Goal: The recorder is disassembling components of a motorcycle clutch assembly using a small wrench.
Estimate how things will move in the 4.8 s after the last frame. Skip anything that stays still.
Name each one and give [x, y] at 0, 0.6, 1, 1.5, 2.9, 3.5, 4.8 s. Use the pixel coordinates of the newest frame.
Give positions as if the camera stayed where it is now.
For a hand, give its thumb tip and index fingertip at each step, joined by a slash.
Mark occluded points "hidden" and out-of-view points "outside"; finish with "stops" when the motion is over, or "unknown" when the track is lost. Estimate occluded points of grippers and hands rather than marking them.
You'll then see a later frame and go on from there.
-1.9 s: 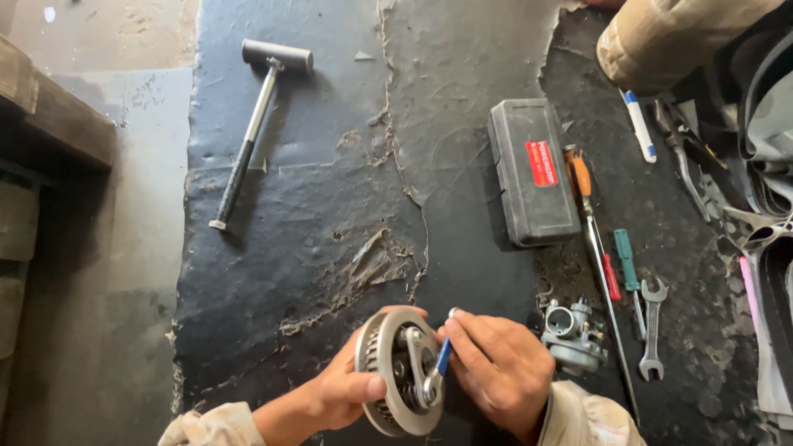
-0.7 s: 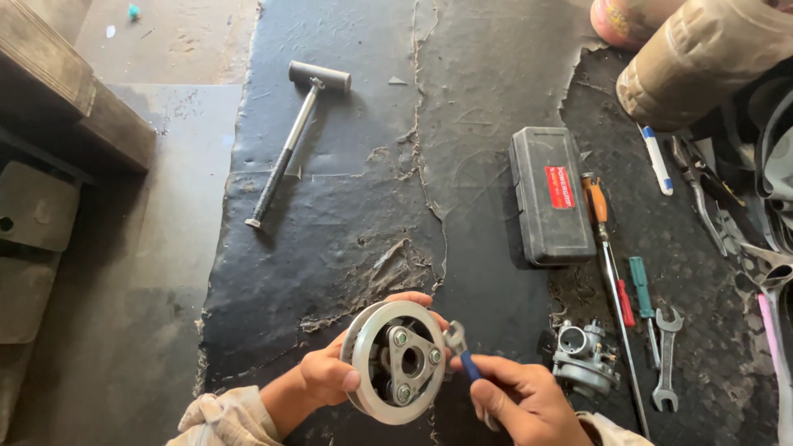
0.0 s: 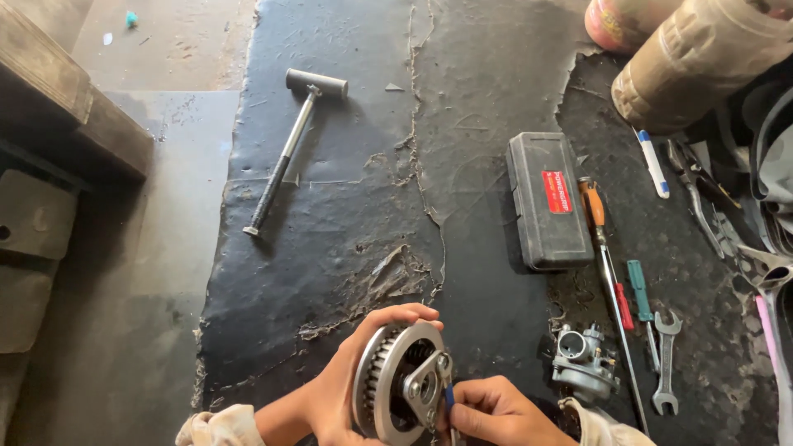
round silver clutch assembly: [400, 382] [385, 390] [419, 421] [390, 369] [416, 416] [390, 366] [377, 366]
small blue-handled wrench: [450, 403] [460, 390] [477, 401] [456, 370] [462, 398] [467, 339] [441, 383]
left hand: outside/[419, 313] [338, 394]/[433, 341] [406, 396]/[460, 401] [369, 413]/[409, 301] [411, 389]/[448, 390] [389, 429]/[404, 303] [419, 404]/[348, 360]
right hand: [452, 412]/[447, 429] [475, 381]/[474, 382] [483, 371]/[485, 357] [483, 378]/[460, 364] [472, 365]/[464, 338] [495, 355]/[474, 326] [460, 392]/[449, 387]

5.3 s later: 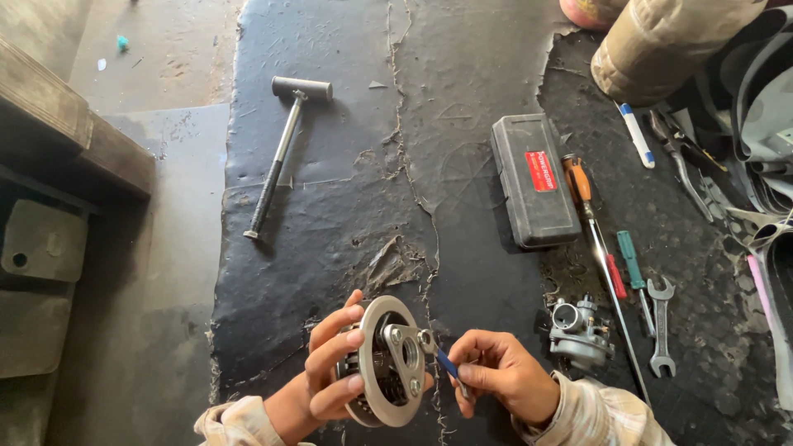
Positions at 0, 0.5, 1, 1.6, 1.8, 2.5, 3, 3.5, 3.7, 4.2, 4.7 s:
round silver clutch assembly: [383, 362] [428, 391] [413, 357] [394, 343] [391, 337] [417, 409] [407, 378] [414, 383] [413, 385] [413, 396] [417, 373]
small blue-handled wrench: [447, 364] [473, 373] [553, 341] [455, 366] [451, 368] [461, 367] [489, 328] [463, 364] [461, 369] [440, 323] [421, 321]
left hand: [416, 388]/[357, 377] [421, 405]/[446, 342] [411, 375]/[426, 300] [430, 374]/[383, 324] [423, 360]/[386, 330] [396, 383]/[456, 384] [367, 330]/[448, 323] [380, 333]/[462, 340] [378, 338]/[462, 341] [394, 336]/[469, 377] [387, 321]/[463, 341]
right hand: [461, 371]/[452, 367] [486, 337]/[478, 312] [575, 348]/[579, 335] [461, 383]/[452, 354] [459, 389]/[449, 356] [485, 352]/[462, 339] [497, 344]/[484, 321] [482, 372]/[460, 360] [477, 378]/[462, 363] [440, 297]/[428, 267] [440, 305]/[419, 271]

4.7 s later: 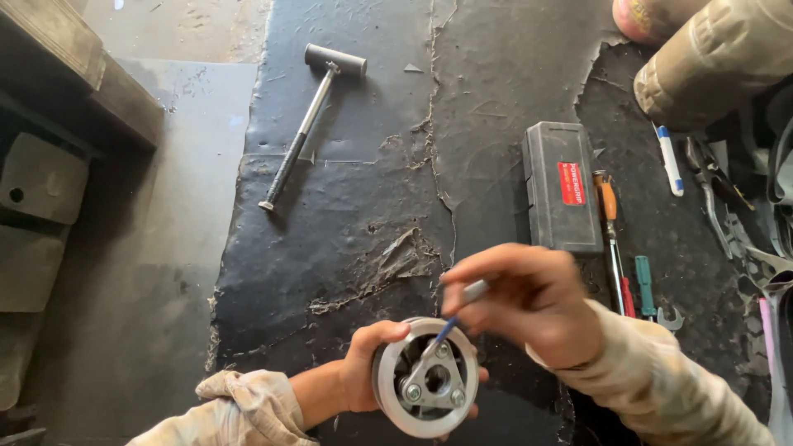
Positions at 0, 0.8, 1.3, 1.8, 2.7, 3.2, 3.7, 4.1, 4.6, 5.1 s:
round silver clutch assembly: [426, 377] [446, 314] [446, 317] [447, 319] stops
small blue-handled wrench: [447, 328] [528, 296] [522, 306] [517, 312] [520, 322] [518, 324] [516, 326] [520, 328] [518, 321] [517, 318]
left hand: [403, 320]/[475, 350] [408, 267]/[479, 285] [413, 267]/[481, 292] [416, 270]/[479, 297] [421, 282]/[467, 301] [424, 285]/[467, 302] [424, 285]/[468, 304] [425, 285]/[468, 301] [420, 279]/[467, 296] [419, 278]/[470, 298]
right hand: [470, 314]/[451, 276] [560, 295]/[562, 268] [547, 304]/[557, 268] [550, 312]/[544, 277] [550, 324]/[553, 299] [544, 328]/[550, 309] [554, 332]/[554, 300] [562, 325]/[554, 302] [549, 339]/[542, 326] [551, 322]/[560, 288]

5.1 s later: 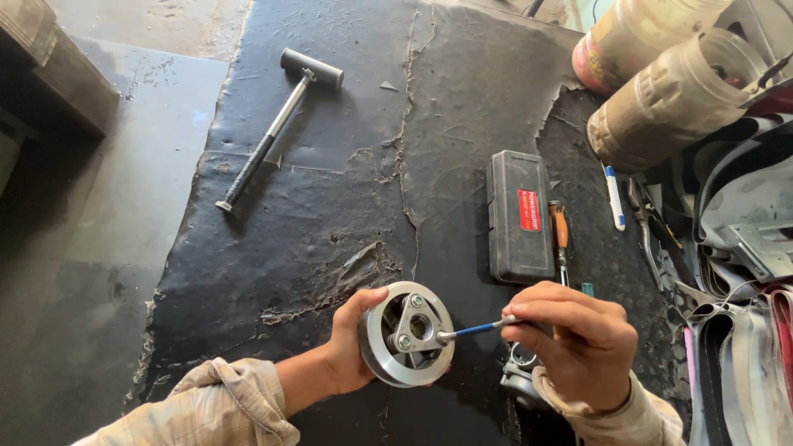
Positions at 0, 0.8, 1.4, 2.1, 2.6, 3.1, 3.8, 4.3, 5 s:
small blue-handled wrench: [476, 330] [476, 326] [480, 337] [482, 321] [479, 327] [480, 335] [497, 296] [476, 302] [469, 310]
left hand: [380, 286]/[428, 310] [389, 295]/[427, 318] [386, 289]/[424, 317] [385, 290]/[427, 315] [387, 291]/[426, 316] [386, 287]/[430, 314] [389, 293]/[429, 318] [396, 297]/[438, 319] [398, 294]/[439, 323]
right hand: [507, 335]/[518, 302] [514, 322]/[510, 280] [523, 372]/[518, 348] [516, 328]/[518, 306] [519, 329]/[520, 276] [532, 351]/[520, 347] [538, 294]/[538, 277] [512, 292]/[513, 281] [506, 308]/[511, 295]

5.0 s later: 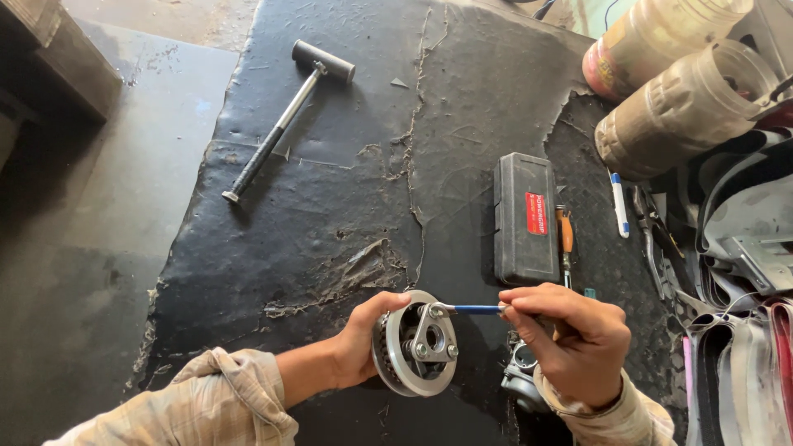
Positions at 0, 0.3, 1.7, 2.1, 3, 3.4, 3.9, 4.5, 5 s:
round silver clutch assembly: [415, 343] [415, 344] [417, 347] [411, 322] [417, 338] stops
small blue-handled wrench: [476, 310] [477, 307] [489, 310] [491, 319] [471, 341] [471, 341] [469, 340] [471, 348] [473, 356]
left hand: [403, 292]/[441, 323] [403, 294]/[437, 330] [406, 298]/[438, 334] [387, 278]/[434, 305] [402, 291]/[438, 326] [403, 293]/[438, 331] [409, 300]/[442, 336] [402, 293]/[439, 328] [403, 295]/[440, 330]
right hand: [512, 309]/[518, 297] [517, 310]/[518, 283] [531, 319]/[531, 315] [530, 320]/[534, 302] [514, 345]/[516, 330] [516, 355]/[516, 339] [512, 336]/[510, 306] [521, 371]/[520, 370] [506, 378]/[516, 366]

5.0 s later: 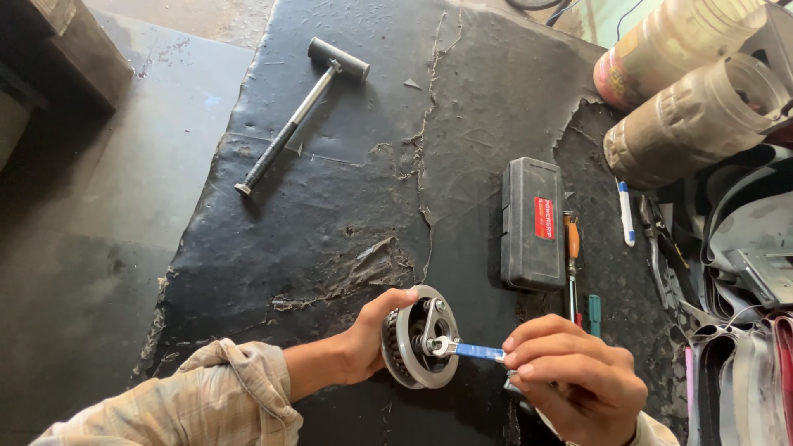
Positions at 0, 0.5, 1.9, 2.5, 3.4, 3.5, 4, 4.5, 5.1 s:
right hand: [511, 375]/[523, 363] [511, 381]/[524, 369] [532, 345]/[522, 334] [521, 356]/[525, 319] [520, 355]/[526, 337] [526, 343]/[529, 319] [520, 337]/[521, 320] [526, 384]/[531, 396] [516, 379]/[519, 369]

